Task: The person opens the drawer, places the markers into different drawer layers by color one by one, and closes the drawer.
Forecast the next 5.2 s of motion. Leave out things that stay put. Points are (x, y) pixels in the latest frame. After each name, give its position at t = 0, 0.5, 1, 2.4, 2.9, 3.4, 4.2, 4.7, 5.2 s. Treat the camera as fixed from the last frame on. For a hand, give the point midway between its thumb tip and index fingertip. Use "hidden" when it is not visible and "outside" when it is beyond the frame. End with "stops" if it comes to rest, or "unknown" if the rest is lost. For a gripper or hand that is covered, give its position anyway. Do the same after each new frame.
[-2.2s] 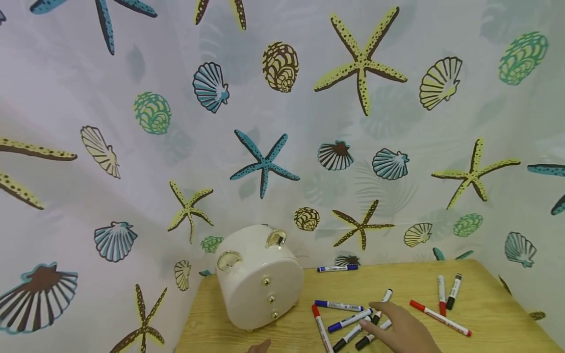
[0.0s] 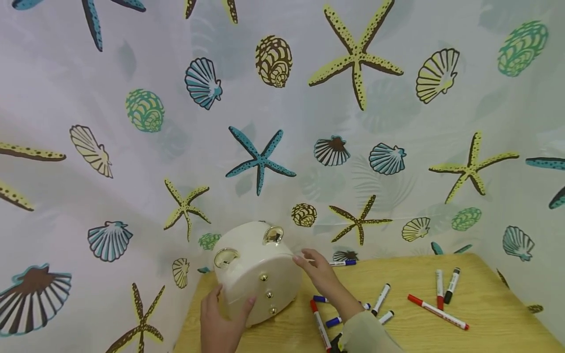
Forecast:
white round drawer organizer with gold ears: (257, 274) (257, 274) (257, 274) (257, 274) (259, 274) (260, 283) (262, 293) stops
white drawer with gold knob: (262, 275) (262, 275) (263, 276) (263, 276) (265, 278) (270, 289) (273, 301) stops
left hand: (240, 285) (236, 262) (236, 246) (246, 244) (247, 246) (249, 254) (249, 264) stops
right hand: (299, 249) (291, 243) (275, 235) (266, 233) (269, 236) (272, 244) (273, 254) stops

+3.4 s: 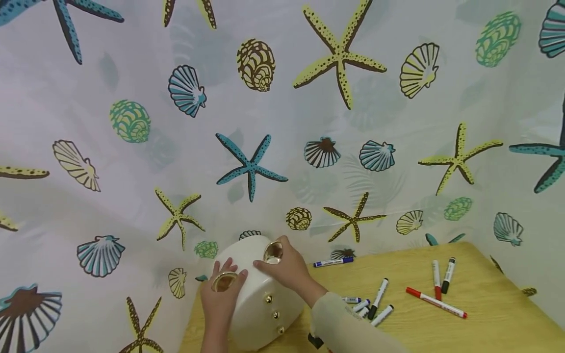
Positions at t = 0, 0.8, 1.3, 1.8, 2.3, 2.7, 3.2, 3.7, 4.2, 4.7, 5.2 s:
white round drawer organizer with gold ears: (258, 291) (260, 301) (259, 301) (261, 301) (263, 306) stops
white drawer with gold knob: (267, 296) (272, 308) (271, 310) (274, 310) (278, 321) (283, 331) stops
left hand: (244, 262) (245, 273) (244, 273) (245, 274) (250, 282) stops
right hand: (267, 250) (268, 260) (269, 262) (270, 262) (275, 267) (282, 274) (282, 263) (302, 287) (293, 331) (281, 324) (284, 330)

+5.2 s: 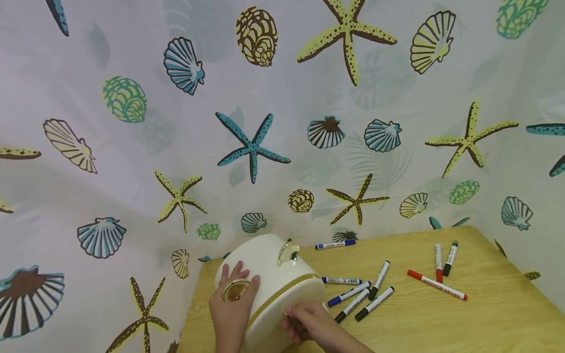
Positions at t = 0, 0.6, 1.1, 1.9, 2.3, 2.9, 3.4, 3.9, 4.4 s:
blue-capped marker: (340, 280) (340, 280) (340, 280) (340, 280) (338, 281) (337, 279) (339, 280) (338, 272) (340, 266)
right hand: (287, 311) (301, 326) (336, 291) (328, 270) (331, 276) (331, 275) (332, 275) (337, 268) (338, 264)

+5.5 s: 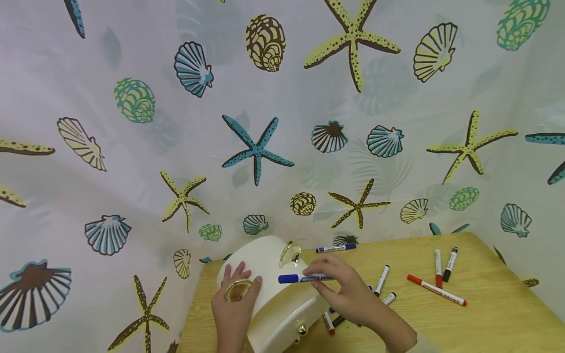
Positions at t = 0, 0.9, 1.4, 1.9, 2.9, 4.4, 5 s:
blue-capped marker: (309, 277) (317, 294) stops
blue-capped marker: (343, 300) (343, 300) (343, 300) (343, 300) (346, 296) (343, 289) (347, 281)
right hand: (308, 275) (328, 264) (334, 281) (339, 292) (336, 295) (335, 288) (339, 279)

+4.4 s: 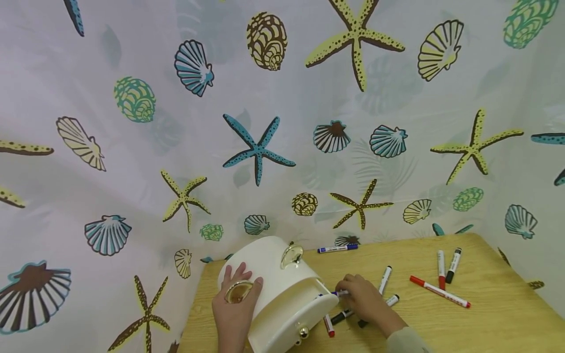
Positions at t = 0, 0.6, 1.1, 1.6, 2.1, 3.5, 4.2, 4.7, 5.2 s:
blue-capped marker: (345, 292) (349, 284) (347, 271) (340, 265) (321, 276) hidden hidden hidden hidden
right hand: (337, 289) (340, 280) (338, 267) (332, 263) (315, 274) (305, 289) (323, 273) (327, 273) (332, 273)

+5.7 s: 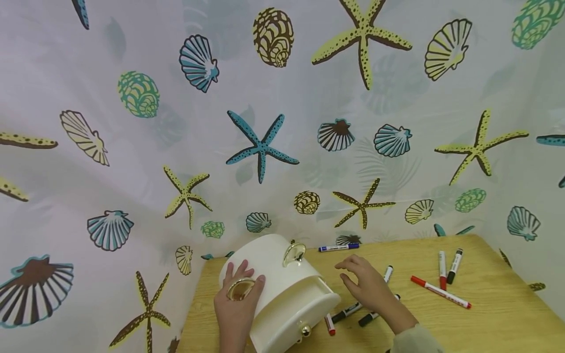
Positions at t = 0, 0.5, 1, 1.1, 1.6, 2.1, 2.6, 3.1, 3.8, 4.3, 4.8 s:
blue-capped marker: (339, 247) (339, 247) (339, 247) (339, 247) (339, 247) (338, 247) (338, 246) (336, 248) (335, 249) (336, 260) (336, 261)
right hand: (335, 268) (335, 264) (334, 251) (334, 250) (332, 248) (333, 252) (332, 251) (334, 251) (333, 251) (333, 258) (334, 257)

